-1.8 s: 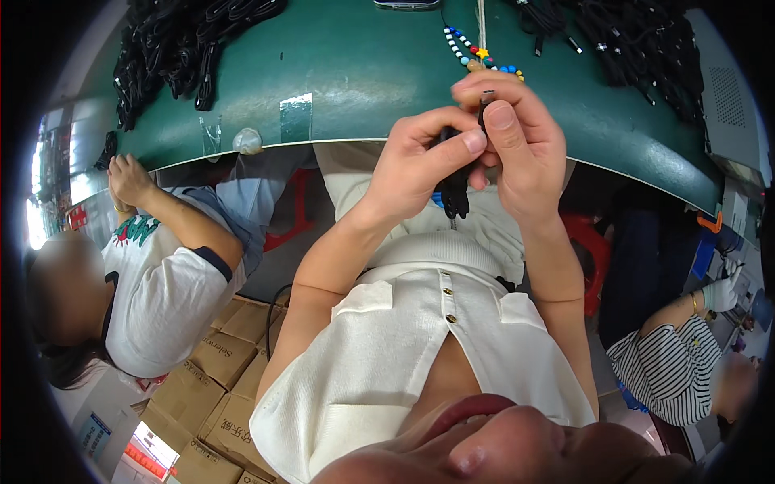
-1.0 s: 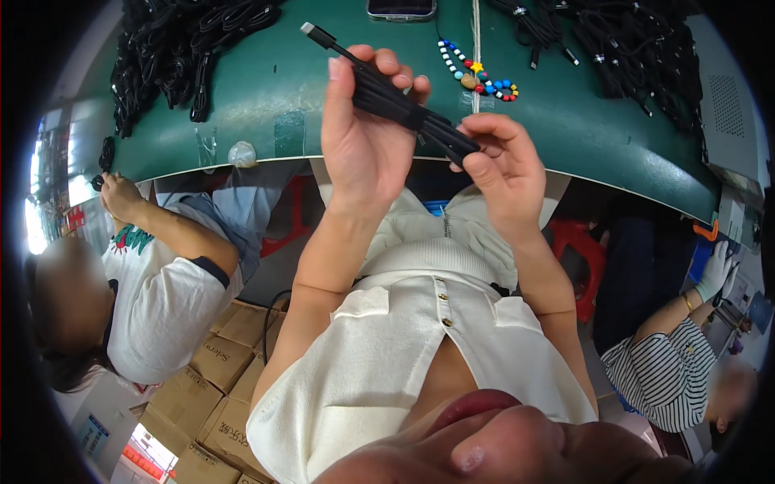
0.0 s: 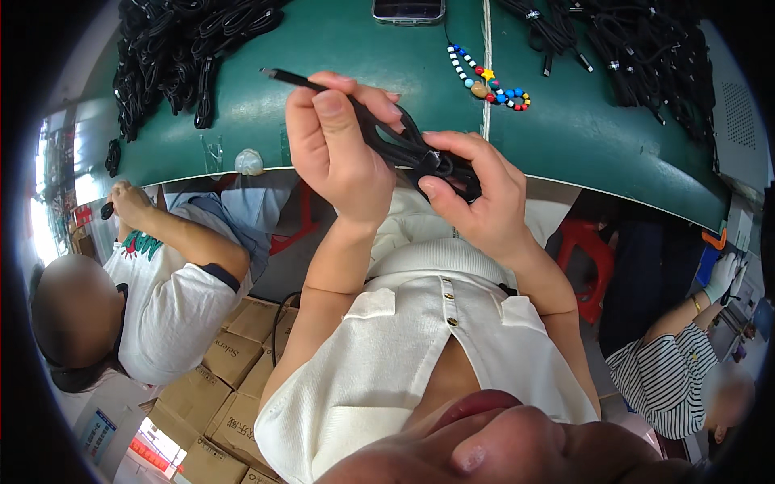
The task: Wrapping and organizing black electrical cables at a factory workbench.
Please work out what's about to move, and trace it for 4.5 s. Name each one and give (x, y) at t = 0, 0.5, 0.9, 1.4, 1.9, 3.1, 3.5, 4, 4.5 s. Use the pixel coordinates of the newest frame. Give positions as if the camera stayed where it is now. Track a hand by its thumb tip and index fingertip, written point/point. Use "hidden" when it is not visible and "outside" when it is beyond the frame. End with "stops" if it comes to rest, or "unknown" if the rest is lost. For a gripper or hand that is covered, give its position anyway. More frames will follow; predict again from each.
coiled black cable: (424, 157) (492, 145) (493, 137) (487, 136) (498, 150) (500, 179) (489, 193) (474, 203) (468, 253)
left hand: (321, 99)/(344, 85) (490, 181)/(482, 114) (477, 151)/(489, 129) (472, 147)/(468, 111) (473, 141)/(490, 126) (464, 143)/(476, 121) (492, 158)/(498, 134) (496, 173)/(501, 146) (517, 192)/(518, 182)
right hand: (423, 183)/(434, 137) (533, 179)/(516, 114) (493, 137)/(527, 100) (503, 151)/(500, 128) (524, 146)/(535, 135) (542, 144)/(549, 122) (532, 141)/(539, 123) (527, 162)/(529, 137) (555, 174)/(512, 170)

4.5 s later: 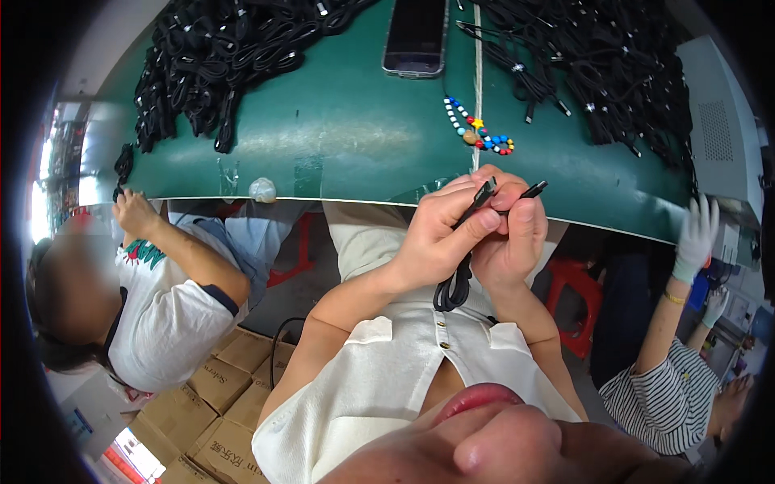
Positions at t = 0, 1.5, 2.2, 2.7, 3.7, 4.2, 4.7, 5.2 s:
coiled black cable: (458, 269) (667, 187) stops
coiled black cable: hidden (311, 51) (453, 161) (456, 170) (469, 188) (468, 178) (452, 159) (482, 258)
left hand: (500, 222)/(502, 215) (305, 68)/(296, 59) (457, 185)/(451, 151) (459, 168)/(460, 152) (474, 192)/(482, 171) (474, 192)/(485, 177) (450, 175)/(436, 141) (492, 247)/(498, 230)
right hand: (532, 205)/(496, 204) (576, 142)/(582, 116) (442, 166)/(464, 126) (479, 150)/(483, 127) (500, 164)/(505, 156) (485, 145)/(474, 140) (473, 204)/(463, 179) (503, 238)/(472, 191)

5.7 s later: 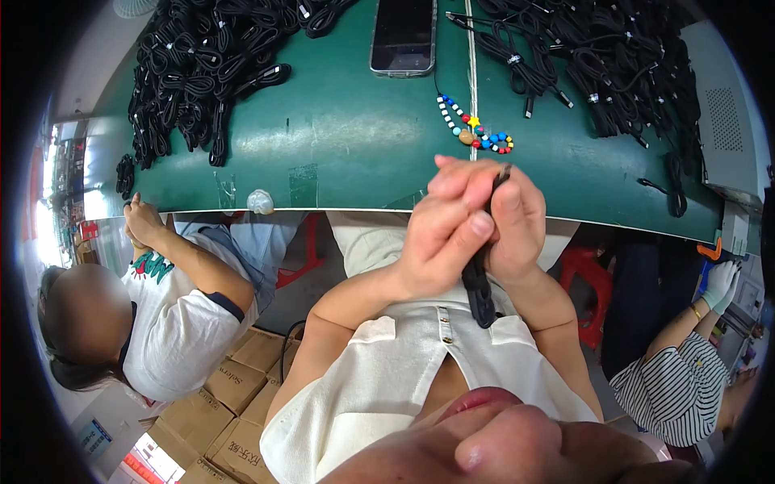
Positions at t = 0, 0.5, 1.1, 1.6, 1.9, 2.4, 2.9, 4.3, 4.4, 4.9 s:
coiled black cable: (477, 278) (482, 173) (486, 172) (478, 163) (477, 160) (483, 160) (470, 140) (481, 197) (483, 231) (489, 252)
left hand: (470, 219)/(487, 182) (409, 121)/(444, 127) (482, 190)/(486, 156) (471, 170)/(468, 148) (471, 169)/(466, 148) (469, 170)/(469, 152) (478, 166)/(471, 145) (495, 204)/(494, 152) (494, 226)/(499, 221) (505, 221)/(530, 213)
right hand: (517, 189)/(461, 193) (495, 198)/(497, 150) (525, 180)/(507, 156) (489, 166)/(489, 158) (494, 160)/(489, 156) (489, 166)/(498, 153) (489, 167)/(503, 136) (513, 171)/(527, 143) (494, 211)/(502, 183) (535, 231)/(484, 225)

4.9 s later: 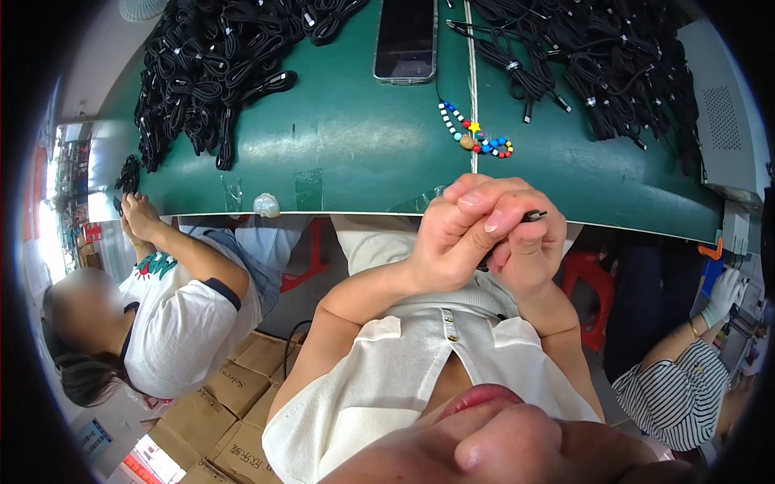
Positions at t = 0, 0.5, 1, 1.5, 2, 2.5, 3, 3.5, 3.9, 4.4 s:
coiled black cable: (490, 252) (662, 200) hidden hidden hidden hidden hidden hidden hidden hidden
coiled black cable: hidden hidden (349, 118) (468, 155) (458, 159) (475, 181) (472, 202) (434, 179) (407, 145) (482, 168)
left hand: (506, 223)/(530, 215) (306, 76)/(307, 51) (370, 112)/(356, 95) (479, 174)/(474, 136) (463, 174)/(463, 146) (476, 186)/(460, 155) (481, 168)/(496, 178) (378, 106)/(413, 112) (302, 83)/(331, 67) (458, 167)/(450, 142)
right hand: (534, 230)/(485, 226) (754, 203)/(736, 158) (622, 102)/(630, 78) (479, 149)/(488, 137) (472, 162)/(483, 137) (549, 79)/(548, 77) (507, 133)/(473, 136) (499, 156)/(462, 121) (424, 195)/(449, 160) (537, 165)/(498, 153)

